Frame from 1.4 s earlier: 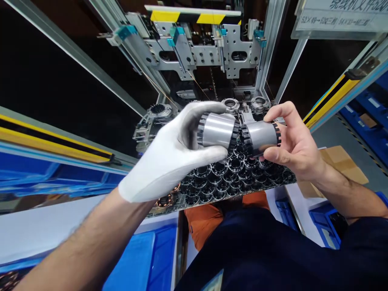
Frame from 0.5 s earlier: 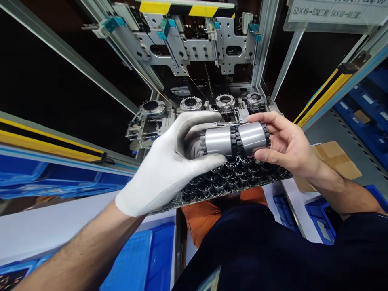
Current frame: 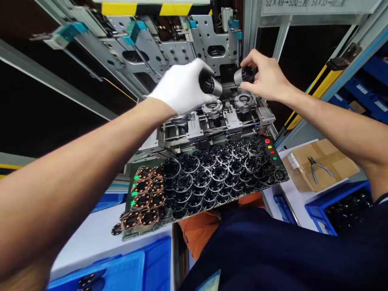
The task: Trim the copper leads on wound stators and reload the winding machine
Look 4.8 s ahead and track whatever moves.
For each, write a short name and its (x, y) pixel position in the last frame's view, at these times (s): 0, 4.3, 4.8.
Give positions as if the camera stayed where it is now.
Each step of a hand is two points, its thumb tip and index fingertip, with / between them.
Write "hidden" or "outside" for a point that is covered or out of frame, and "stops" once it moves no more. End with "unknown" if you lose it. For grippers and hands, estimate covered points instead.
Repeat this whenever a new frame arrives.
bare steel stator with black end caps: (212, 86) (187, 157) hidden
bare steel stator with black end caps: (244, 76) (214, 157) hidden
copper-wound stator: (131, 221) (179, 268) (198, 278)
left hand: (215, 98)/(210, 75) (198, 272)/(192, 247) (228, 282)/(216, 254)
right hand: (240, 88)/(238, 70) (264, 216)/(250, 224) outside

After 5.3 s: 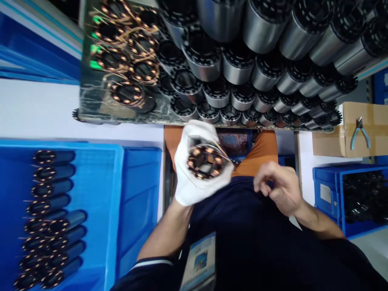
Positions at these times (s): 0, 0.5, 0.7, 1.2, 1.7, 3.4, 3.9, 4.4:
copper-wound stator: (205, 162) (219, 159) (231, 156) (227, 171) hidden (256, 185) (252, 180) (255, 182)
left hand: (246, 166)/(212, 142) (237, 168)/(237, 156) (235, 157)/(237, 152) (250, 173)/(240, 148) unknown
right hand: (264, 200)/(253, 189) (244, 186)/(259, 194) (247, 191)/(263, 197) (254, 180)/(254, 177) (249, 157)/(252, 162) (266, 184)/(286, 190) (264, 183)/(277, 186) (273, 188)/(291, 190)

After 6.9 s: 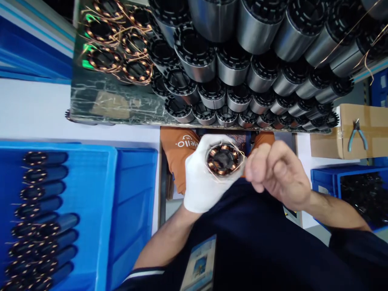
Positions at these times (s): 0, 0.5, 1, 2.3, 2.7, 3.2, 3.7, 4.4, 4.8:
copper-wound stator: (223, 159) (225, 170) (205, 164) (216, 172) (235, 180) (230, 184) (242, 192) (258, 182) (257, 184)
left hand: (252, 171)/(231, 149) (247, 173)/(227, 149) (237, 182)/(217, 140) (245, 175)/(235, 151) (255, 182)/(240, 157) (245, 188)/(240, 177) (242, 184)/(244, 178) unknown
right hand: (273, 169)/(272, 182) (246, 186)/(251, 188) (255, 172)/(256, 179) (241, 176)/(247, 185) (233, 172)/(239, 171) (259, 181)/(257, 176) (250, 183)/(241, 180) (265, 181)/(278, 190) (280, 203)/(276, 186)

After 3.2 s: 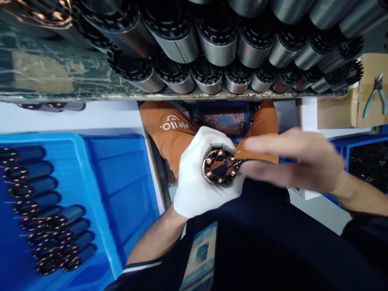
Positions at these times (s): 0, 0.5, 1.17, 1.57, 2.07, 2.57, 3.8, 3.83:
copper-wound stator: (219, 167) (238, 174) (253, 161) (254, 164) (256, 164) (256, 170) hidden hidden
left hand: (241, 170)/(231, 158) (238, 165)/(240, 158) unknown
right hand: (257, 160)/(254, 154) (247, 164)/(236, 161) (265, 159)/(281, 169) (284, 184)/(278, 165) unknown

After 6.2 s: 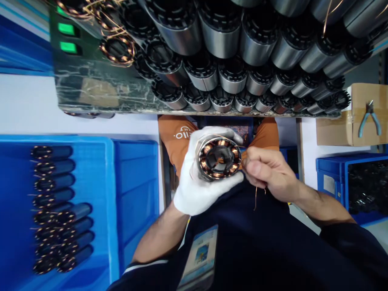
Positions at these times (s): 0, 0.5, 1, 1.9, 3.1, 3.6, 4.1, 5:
copper-wound stator: (219, 158) (215, 157) (213, 157) (222, 174) (245, 184) (250, 184) hidden hidden
right hand: (244, 172)/(257, 182) (233, 179)/(258, 189) (259, 165)/(265, 173) (254, 167)/(241, 168) unknown

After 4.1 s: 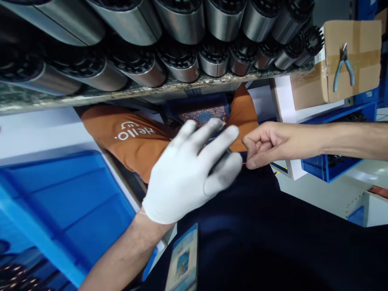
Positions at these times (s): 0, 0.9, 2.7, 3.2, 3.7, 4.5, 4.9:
copper-wound stator: hidden hidden (48, 200) (155, 184) (97, 162) (162, 141) (125, 130)

